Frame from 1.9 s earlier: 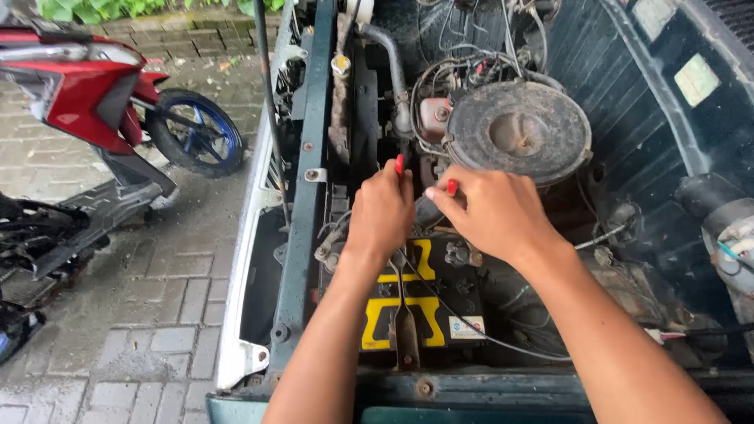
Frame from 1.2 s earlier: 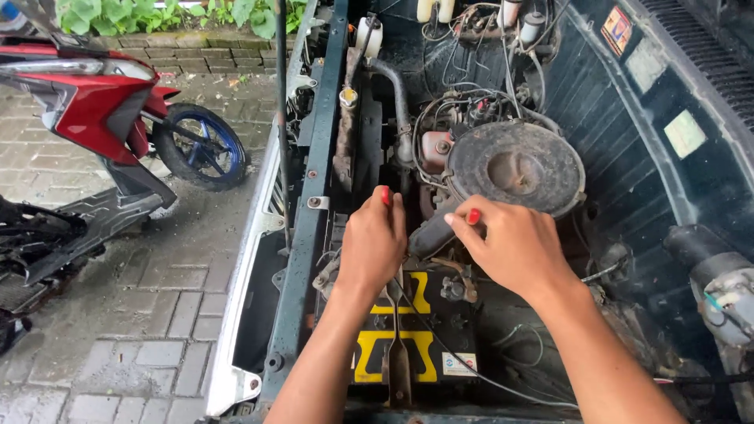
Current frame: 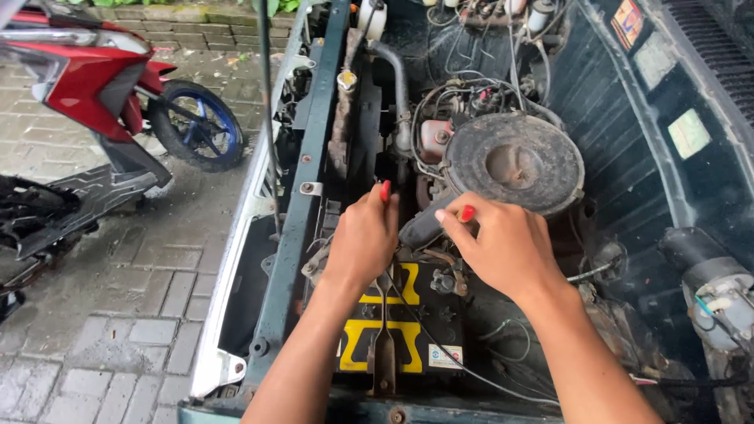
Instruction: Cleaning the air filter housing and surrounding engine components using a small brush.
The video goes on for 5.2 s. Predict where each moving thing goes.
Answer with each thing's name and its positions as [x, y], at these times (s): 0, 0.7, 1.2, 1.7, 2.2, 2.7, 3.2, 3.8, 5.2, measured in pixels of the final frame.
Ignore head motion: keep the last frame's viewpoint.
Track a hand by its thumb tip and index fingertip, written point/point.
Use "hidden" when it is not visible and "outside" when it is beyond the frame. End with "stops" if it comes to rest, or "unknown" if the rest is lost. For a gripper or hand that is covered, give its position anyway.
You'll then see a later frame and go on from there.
small red-tipped brush with pale bristles: [467, 214] [473, 216] [474, 223] [488, 208] [461, 214] [475, 221] [498, 215] [516, 203] [531, 203]
small red-tipped brush with dark bristles: [385, 191] [392, 193] [391, 192] [402, 210] [390, 191] [447, 202] [449, 211] [430, 198] [434, 203]
left hand: [392, 197]/[389, 211] [403, 194]/[394, 213] [406, 192]/[394, 207] [413, 210]/[416, 206] [408, 182]/[416, 174] [452, 202]/[454, 192] [442, 212]/[452, 197] [442, 197]/[447, 193] [440, 203]/[447, 198]
right hand: [448, 216]/[456, 230] [458, 213]/[454, 212] [462, 218]/[453, 217] [484, 222]/[474, 207] [452, 220]/[454, 214] [471, 227]/[471, 221] [492, 217]/[486, 225] [506, 207]/[501, 205] [523, 206]/[518, 214]

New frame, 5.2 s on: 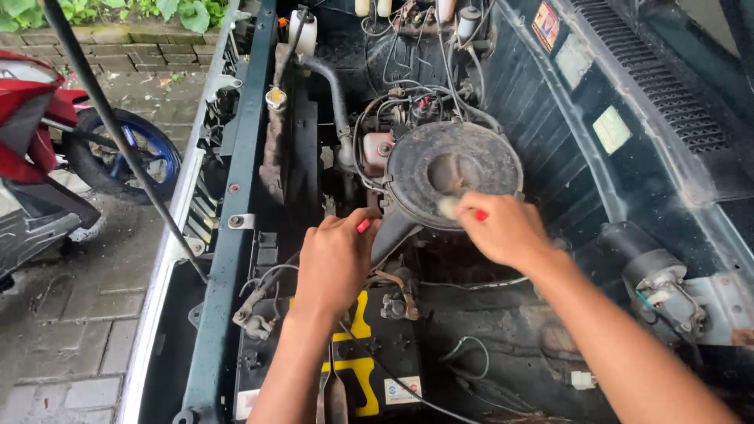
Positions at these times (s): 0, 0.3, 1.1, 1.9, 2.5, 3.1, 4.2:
small red-tipped brush with pale bristles: [468, 212] [476, 213] [450, 222] [454, 221] [471, 220] [464, 229] [470, 233]
small red-tipped brush with dark bristles: [365, 225] [371, 230] [372, 232] [380, 242] [385, 241] [388, 243] [395, 248]
left hand: [372, 225]/[379, 218] [371, 231]/[382, 221] [370, 234]/[380, 224] [376, 242]/[395, 225] [379, 244]/[390, 222] [385, 245]/[395, 227] [382, 256]/[390, 235]
right hand: [460, 216]/[457, 224] [466, 213]/[458, 217] [440, 229]/[432, 226] [450, 228]/[440, 225] [458, 225]/[453, 219] [452, 234]/[447, 229] [463, 243]/[450, 233]

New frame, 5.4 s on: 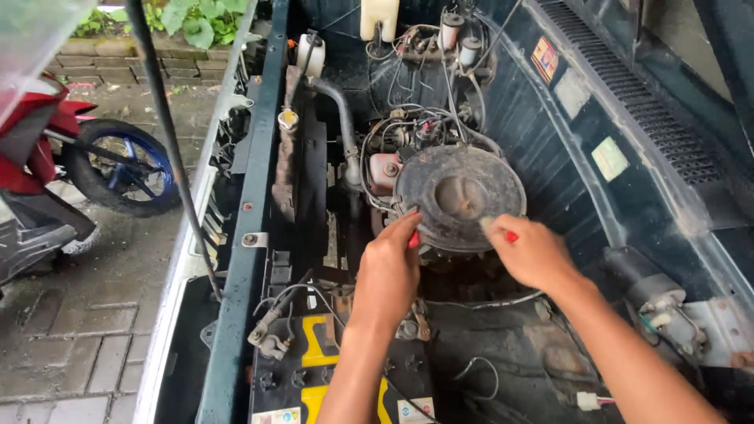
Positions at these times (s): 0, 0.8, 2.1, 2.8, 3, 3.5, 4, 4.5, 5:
small red-tipped brush with pale bristles: [502, 232] [469, 236] [468, 210] [465, 219] [501, 230] [508, 230] [485, 239] [474, 248] [505, 240]
small red-tipped brush with dark bristles: [413, 237] [426, 248] [416, 237] [418, 238] [424, 242] [425, 249] [426, 251] stops
left hand: [413, 238]/[421, 215] [428, 255]/[425, 232] [415, 244]/[415, 219] [419, 242]/[420, 217] [424, 248]/[425, 226] [428, 251]/[427, 230] [428, 253]/[429, 232] [429, 253]/[432, 232] [423, 261]/[429, 238]
right hand: [494, 235]/[488, 236] [460, 237]/[449, 225] [462, 220]/[459, 231] [455, 225]/[449, 226] [498, 240]/[495, 244] [501, 235]/[497, 234] [482, 250]/[470, 241] [467, 254]/[455, 238] [492, 252]/[489, 236]

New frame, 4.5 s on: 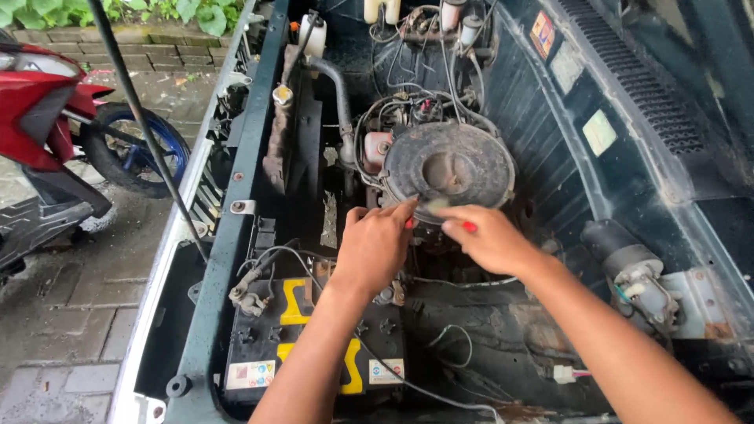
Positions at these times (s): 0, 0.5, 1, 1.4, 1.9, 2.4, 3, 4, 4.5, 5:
small red-tipped brush with pale bristles: [455, 219] [490, 214] [501, 203] [465, 207] [504, 188] [480, 198] [452, 163] [438, 163] [456, 168] [462, 165]
small red-tipped brush with dark bristles: [410, 221] [412, 225] [406, 220] [401, 215] [394, 193] [434, 209] [442, 211] [428, 213] stops
left hand: [409, 222]/[415, 203] [405, 231]/[412, 210] [403, 226]/[410, 204] [401, 217]/[403, 197] [403, 195]/[408, 182] [439, 219]/[431, 220] [438, 214]/[436, 195] [415, 222]/[415, 205] [420, 229]/[424, 207] [417, 230]/[420, 211]
right hand: [447, 224]/[437, 210] [475, 225]/[475, 211] [494, 210]/[489, 203] [458, 210]/[448, 205] [501, 191]/[489, 186] [477, 200]/[477, 201] [450, 166]/[447, 174] [428, 175]/[444, 185] [454, 176]/[466, 179] [458, 172]/[468, 180]

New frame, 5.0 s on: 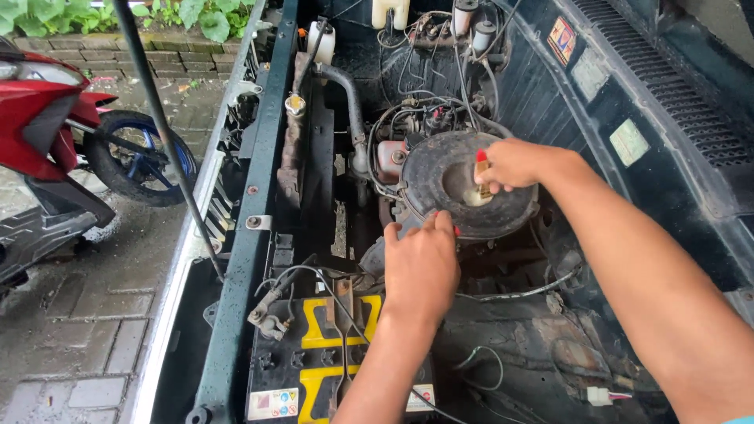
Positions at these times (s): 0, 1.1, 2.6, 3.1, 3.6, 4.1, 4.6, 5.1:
small red-tipped brush with pale bristles: [482, 175] [493, 166] [407, 168] [481, 144] [470, 142] [461, 139] [455, 133] [424, 176]
small red-tipped brush with dark bristles: [456, 231] [455, 230] [428, 235] [432, 235] [434, 240] [431, 240] [452, 238] [450, 231]
left hand: [439, 246]/[442, 225] [443, 241]/[443, 227] [452, 251]/[449, 250] [454, 250]/[452, 249] [458, 254]/[452, 253] [466, 250]/[449, 238] [435, 244]/[437, 236] [440, 235]/[442, 230]
right hand: [477, 182]/[488, 191] [492, 158]/[504, 174] [402, 177]/[399, 180] [475, 143]/[481, 144] [471, 140]/[468, 146] [463, 133]/[471, 144] [451, 123]/[451, 145] [419, 183]/[420, 179]

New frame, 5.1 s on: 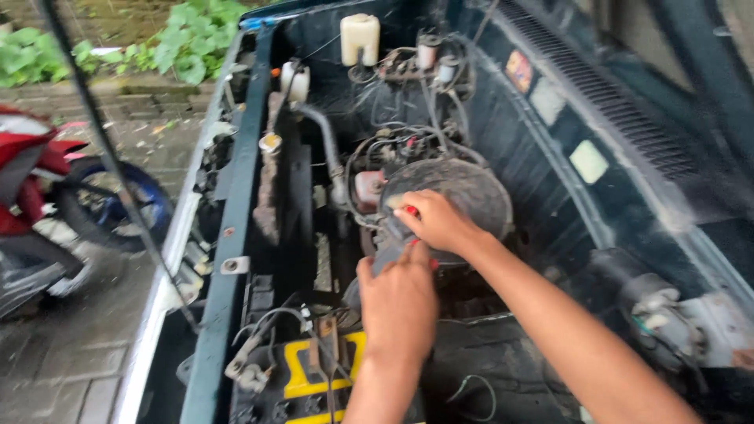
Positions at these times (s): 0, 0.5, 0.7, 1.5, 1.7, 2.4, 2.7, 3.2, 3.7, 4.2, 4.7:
small red-tipped brush with pale bristles: [404, 207] [412, 200] [429, 189] [406, 191] [408, 217] [395, 188] [435, 235] [460, 168] [489, 197] [502, 198] [456, 243]
small red-tipped brush with dark bristles: [432, 263] [419, 261] [414, 264] [410, 260] [410, 260] [412, 261] [410, 261] [415, 263] [420, 265] [433, 266] [422, 259]
left hand: [423, 267]/[425, 261] [406, 273]/[409, 261] [398, 275]/[405, 266] [397, 273]/[396, 256] [397, 272]/[398, 255] [402, 269]/[403, 266] [391, 280]/[400, 268] [397, 287]/[401, 259] [401, 281]/[408, 266] [413, 278]/[419, 261] [412, 267]/[414, 245]
right hand: [399, 214]/[400, 210] [408, 200]/[406, 210] [427, 184]/[422, 196] [400, 197]/[410, 214] [400, 215]/[413, 238] [392, 181]/[400, 204] [430, 231]/[449, 249] [453, 163]/[460, 182] [485, 186]/[496, 216] [500, 185]/[497, 213] [457, 233]/[460, 254]

